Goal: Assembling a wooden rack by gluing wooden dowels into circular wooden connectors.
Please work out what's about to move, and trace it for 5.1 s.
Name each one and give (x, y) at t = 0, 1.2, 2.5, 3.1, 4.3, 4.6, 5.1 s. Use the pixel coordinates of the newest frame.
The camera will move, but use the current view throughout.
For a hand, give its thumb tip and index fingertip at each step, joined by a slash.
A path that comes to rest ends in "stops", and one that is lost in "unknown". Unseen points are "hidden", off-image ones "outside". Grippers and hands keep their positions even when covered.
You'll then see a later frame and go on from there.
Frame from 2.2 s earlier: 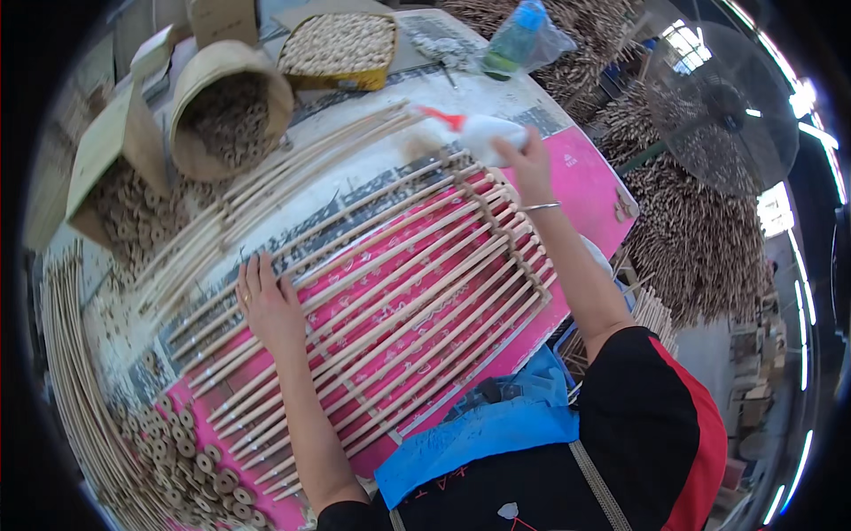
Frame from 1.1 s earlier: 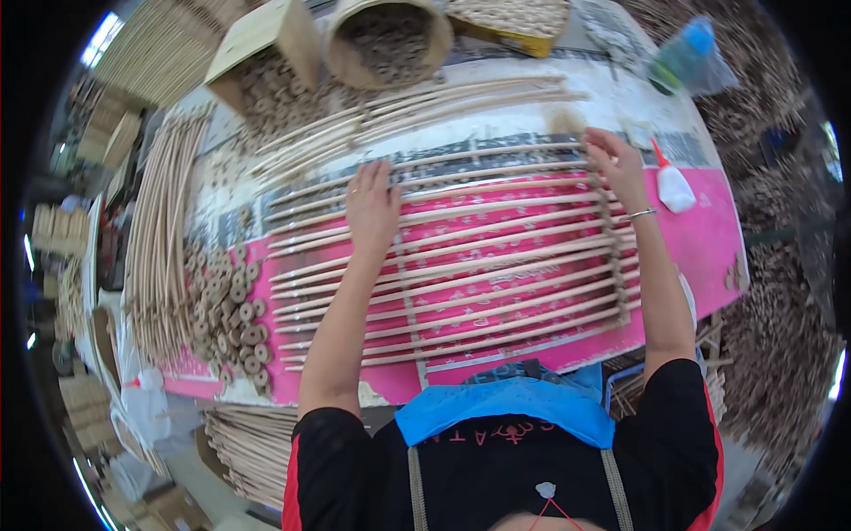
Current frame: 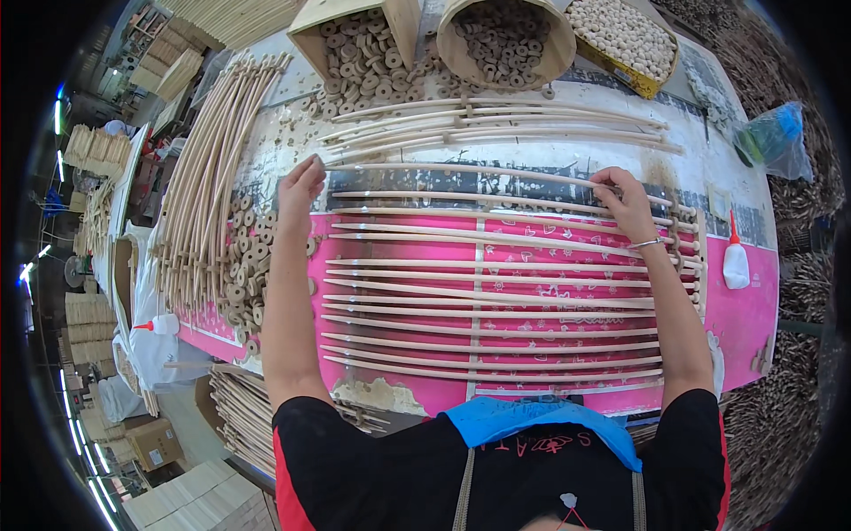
long pointed wooden dowel: (492, 170) (500, 164) (517, 171) (515, 173) (501, 154) stops
round wooden ring connector: (316, 163) (336, 161) (363, 166) (373, 169) (374, 159) stops
round wooden ring connector: hidden hidden hidden hidden (294, 222) (310, 193) (319, 189)
left hand: (315, 164)/(317, 157) (332, 162)/(302, 167) (359, 177)/(358, 150) (365, 185)/(367, 159) (298, 228)/(292, 211) (304, 191)/(308, 184) (311, 189)/(317, 181)
right hand: (599, 189)/(596, 181) (584, 180)/(585, 171) (581, 188)/(582, 180) (584, 184)/(587, 180) (574, 209)/(574, 202) stops

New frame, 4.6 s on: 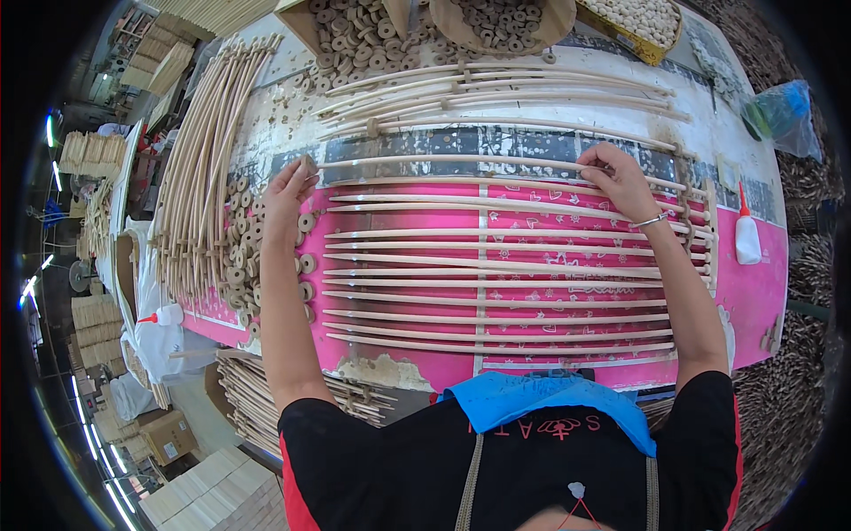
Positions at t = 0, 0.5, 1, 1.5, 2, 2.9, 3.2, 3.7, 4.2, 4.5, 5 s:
long pointed wooden dowel: (495, 158) (500, 156) (523, 147) (530, 150) (513, 148) (501, 153) stops
round wooden ring connector: (307, 166) (316, 161) (360, 145) (364, 147) (364, 146) (367, 158) stops
round wooden ring connector: hidden hidden hidden hidden hidden hidden (301, 220) (299, 191) (311, 182) (326, 173) (317, 180)
left hand: (301, 165)/(305, 159) (308, 163)/(314, 154) (350, 145)/(320, 130) (344, 149)/(322, 130) (355, 164)/(354, 136) (311, 181)/(302, 161) (305, 230)/(298, 211) (294, 192)/(305, 187) (297, 188)/(313, 183) (314, 176)/(323, 171) (309, 184)/(322, 181)
right hand: (585, 173)/(583, 164) (585, 170)/(583, 162) (584, 155)/(587, 152) (566, 157)/(569, 155) (574, 158)/(576, 154) (585, 161)/(588, 152) (578, 193)/(580, 184) (581, 187)/(579, 180) (586, 183)/(582, 177) (575, 179)/(574, 169) (554, 179)/(558, 176)

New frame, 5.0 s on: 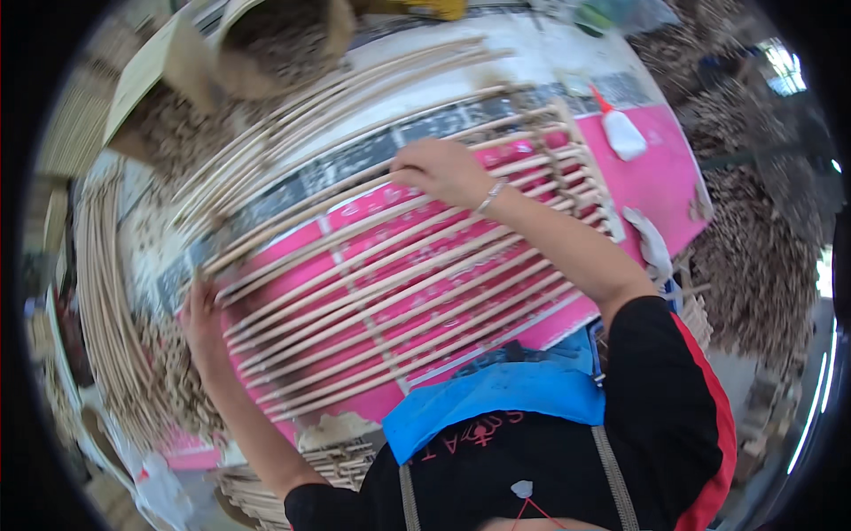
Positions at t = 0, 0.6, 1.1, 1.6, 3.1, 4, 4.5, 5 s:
long pointed wooden dowel: (366, 223) (366, 223) (366, 223) (366, 223) (360, 214) (349, 206) (353, 204) (360, 205)
round wooden ring connector: (203, 277) (218, 262) (228, 265) (234, 258) (230, 252) stops
round wooden ring connector: hidden hidden hidden hidden (199, 319) (196, 290) (215, 280) (224, 275)
left hand: (195, 286)/(204, 278) (207, 273)/(217, 275) (236, 273)/(223, 252) (242, 268)/(231, 247) (194, 330)/(186, 315) (189, 303)/(191, 290) (202, 292)/(177, 280) (211, 285)/(183, 273)
right hand: (397, 178)/(402, 172) (416, 167)/(420, 163) (415, 169)/(420, 164) (413, 169)/(418, 163) (437, 192)/(437, 182) (435, 184)/(431, 173) (425, 183)/(424, 173) (420, 191)/(424, 178)

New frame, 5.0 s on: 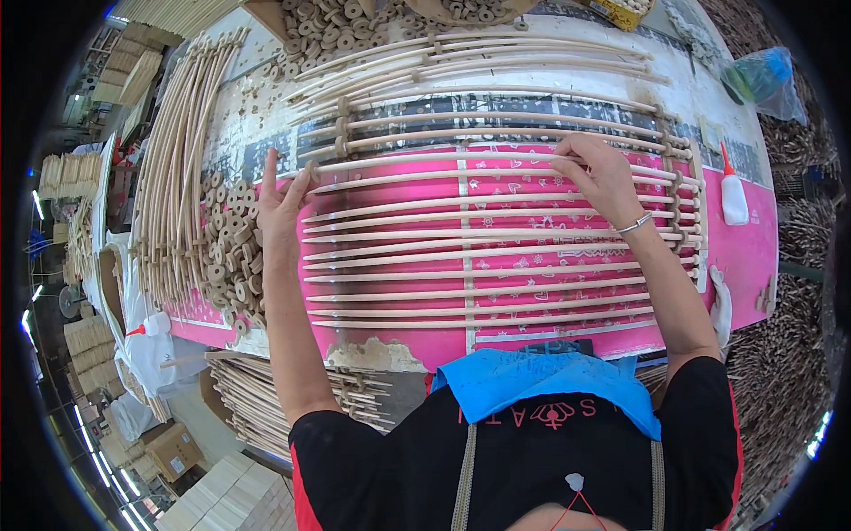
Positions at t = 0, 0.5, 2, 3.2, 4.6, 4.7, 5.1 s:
long pointed wooden dowel: (485, 155) (486, 171) (486, 168) (485, 98) stops
round wooden ring connector: (312, 173) (329, 196) (319, 181) (369, 109) stops
round wooden ring connector: hidden hidden hidden (270, 218) (280, 189) (285, 187) (314, 173)
left hand: (305, 173)/(274, 153) (315, 208)/(306, 177) (313, 198)/(312, 177) (282, 225)/(272, 203) (273, 193)/(281, 182) (279, 190)/(285, 178) (308, 176)/(277, 160)
right hand: (554, 165)/(560, 156) (559, 185)/(563, 177) (551, 164)/(555, 158) (565, 134)/(563, 127) (558, 173)/(557, 163) (557, 170)/(554, 160) (557, 161)/(558, 154)

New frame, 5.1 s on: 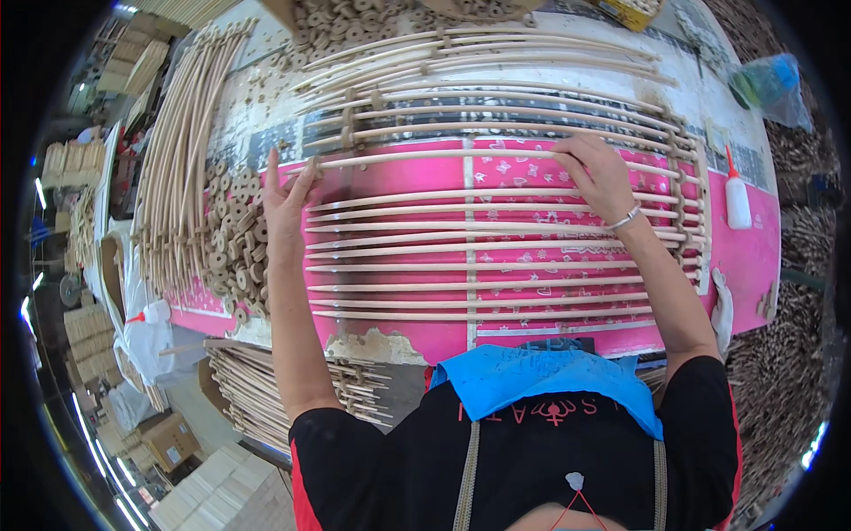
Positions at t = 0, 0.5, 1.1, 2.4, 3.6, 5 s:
long pointed wooden dowel: (488, 153) (506, 152) (489, 153) (480, 128) stops
long pointed wooden dowel: (488, 192) (488, 192) (488, 192) (488, 192) (475, 160) (487, 154)
round wooden ring connector: (315, 167) (326, 166) (339, 168) (341, 143) stops
round wooden ring connector: hidden hidden hidden (253, 205) (282, 189) (324, 174)
left hand: (309, 170)/(278, 153) (314, 167)/(287, 146) (335, 180)/(331, 156) (257, 218)/(249, 197) (272, 194)/(281, 184) (315, 175)/(284, 157)
right hand: (558, 157)/(558, 150) (540, 151)/(544, 147) (547, 157)/(552, 149) (571, 128)/(572, 118) (560, 166)/(556, 159) (537, 152)/(543, 149)

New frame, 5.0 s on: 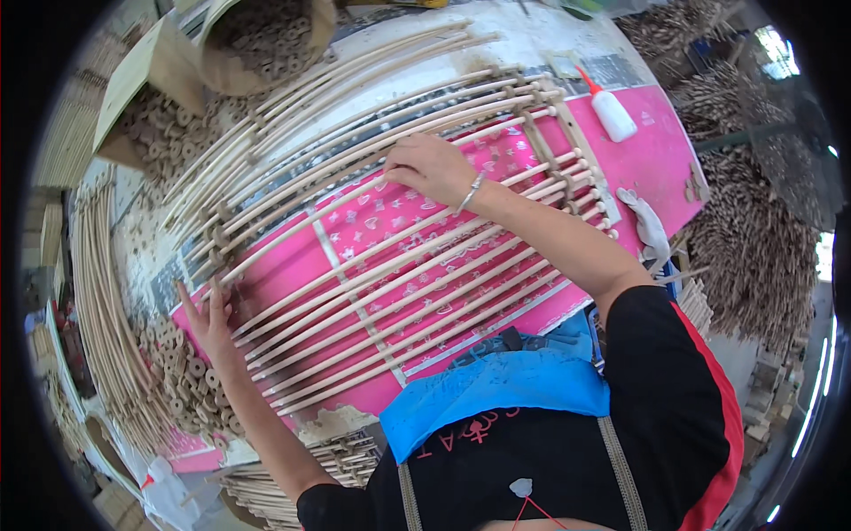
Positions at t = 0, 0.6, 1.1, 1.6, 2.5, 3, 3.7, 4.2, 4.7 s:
long pointed wooden dowel: (382, 246) (382, 246) (382, 246) (370, 238) (360, 220) (371, 214) (371, 203) (364, 210) (361, 206)
round wooden ring connector: hidden hidden hidden (188, 353) (206, 316) (215, 303) (230, 291) (236, 301) (233, 292)
left hand: (213, 292)/(185, 284) (233, 290)/(217, 267) (201, 309)/(182, 292) (202, 369)/(187, 349) (201, 323)/(196, 307) (211, 314)/(179, 307) (224, 303)/(196, 285) (242, 304)/(226, 291) (241, 299)/(225, 285)
right hand: (388, 177)/(394, 170) (398, 173)/(402, 166) (403, 180)/(401, 163) (425, 226)/(421, 215) (417, 210)/(413, 200) (404, 207)/(402, 197) (401, 191)/(400, 184) stops

